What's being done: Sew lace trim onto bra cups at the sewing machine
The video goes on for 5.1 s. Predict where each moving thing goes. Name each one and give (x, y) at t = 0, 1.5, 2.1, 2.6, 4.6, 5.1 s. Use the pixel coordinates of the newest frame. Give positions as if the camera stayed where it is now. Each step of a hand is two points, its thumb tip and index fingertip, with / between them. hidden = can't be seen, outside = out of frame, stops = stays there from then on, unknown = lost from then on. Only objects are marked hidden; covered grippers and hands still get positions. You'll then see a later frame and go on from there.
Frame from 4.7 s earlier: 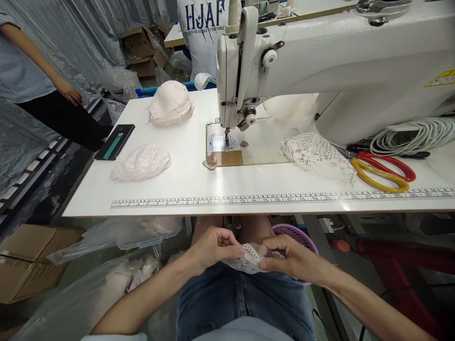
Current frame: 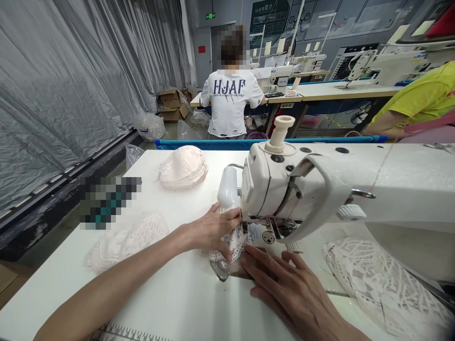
white lace bra cup piece: (231, 244) (230, 216) outside hidden hidden hidden
left hand: (236, 256)/(238, 235) (240, 236)/(239, 242) (245, 307)/(231, 304) unknown
right hand: (256, 278)/(243, 261) (257, 282)/(242, 260) outside/(241, 274) unknown

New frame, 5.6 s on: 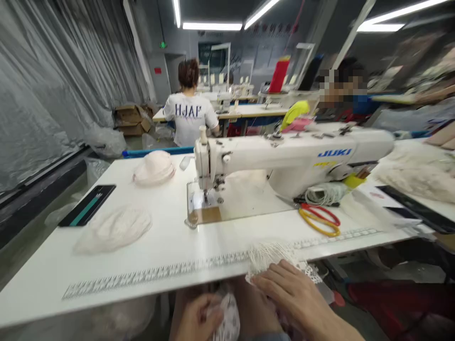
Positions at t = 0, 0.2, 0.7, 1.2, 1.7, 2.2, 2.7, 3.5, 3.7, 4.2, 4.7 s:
white lace piece with sheer mesh lining: (277, 260) outside outside outside outside outside outside outside outside outside outside
left hand: (227, 307)/(222, 302) (232, 304)/(229, 306) outside (201, 340)/outside outside outside outside outside outside outside outside
right hand: (265, 293)/(251, 289) outside (224, 320)/(225, 328) (199, 319)/(200, 327) outside/(206, 338) outside outside outside outside outside outside

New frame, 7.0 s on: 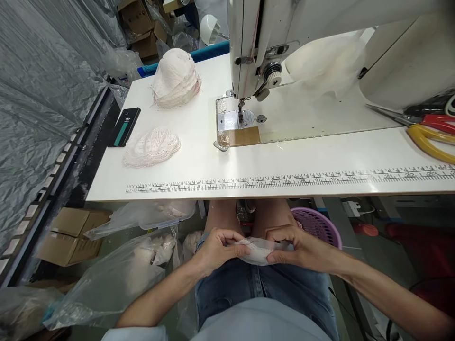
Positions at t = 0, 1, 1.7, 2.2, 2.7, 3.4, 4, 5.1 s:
white lace piece with sheer mesh lining: (258, 251) (264, 249) (259, 256) (263, 254) (260, 257) (253, 253) (254, 224) (262, 247)
left hand: (254, 251)/(251, 249) (256, 253)/(251, 252) (261, 257)/(255, 256) (259, 257)/(258, 252) (258, 255)/(257, 254) (254, 248)/(254, 253) (249, 224)/(258, 228) (258, 236)/(258, 247)
right hand: (267, 259)/(272, 262) (282, 264)/(283, 267) (272, 265)/(273, 268) (271, 259)/(275, 263) (263, 259)/(269, 261) (261, 251)/(268, 258) (257, 229)/(254, 229) (269, 251)/(268, 249)

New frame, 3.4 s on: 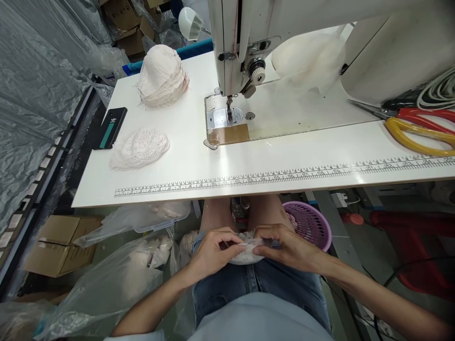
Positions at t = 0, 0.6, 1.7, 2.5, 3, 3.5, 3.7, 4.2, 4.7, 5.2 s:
white lace piece with sheer mesh lining: (246, 249) (246, 221) (254, 243) (254, 248) (254, 244) (252, 244) (253, 244) (247, 245) stops
left hand: (246, 245)/(247, 250) (240, 221)/(250, 225) (249, 233)/(250, 243) (243, 255)/(249, 250) (248, 260)/(255, 246) (250, 259)/(252, 250) (250, 252)/(251, 248) (248, 257)/(249, 248) (246, 251)/(243, 252) (244, 254)/(242, 253)
right hand: (253, 247)/(261, 253) (249, 225)/(246, 225) (260, 246)/(260, 244) (269, 248)/(270, 247) (260, 248)/(263, 247) (257, 251)/(257, 249) (259, 253)/(257, 246) (252, 246)/(256, 249) (248, 248)/(256, 252) (250, 247)/(252, 252)

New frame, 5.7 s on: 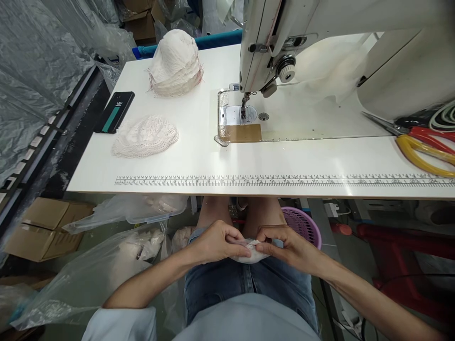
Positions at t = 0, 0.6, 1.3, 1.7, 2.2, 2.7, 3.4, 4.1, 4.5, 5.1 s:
white lace piece with sheer mesh lining: (251, 251) (253, 250) (252, 248) (252, 249) (252, 247) (250, 249) (258, 250) (271, 246) (263, 247) (258, 249)
left hand: (255, 255)/(246, 256) (249, 260)/(251, 255) (249, 257)/(248, 256) (252, 253)/(247, 254) (252, 256)/(246, 251) (255, 253)/(251, 250) (268, 248)/(259, 250) (273, 252)/(263, 251) (262, 253)/(258, 252) (252, 255)/(254, 252)
right hand: (257, 246)/(258, 255) (259, 250)/(258, 249) (253, 247)/(255, 251) (254, 248)/(257, 250) (256, 246)/(258, 250) (256, 246)/(257, 252) (263, 241)/(267, 249) (279, 239)/(276, 244) (272, 248)/(270, 248) (266, 246)/(267, 251)

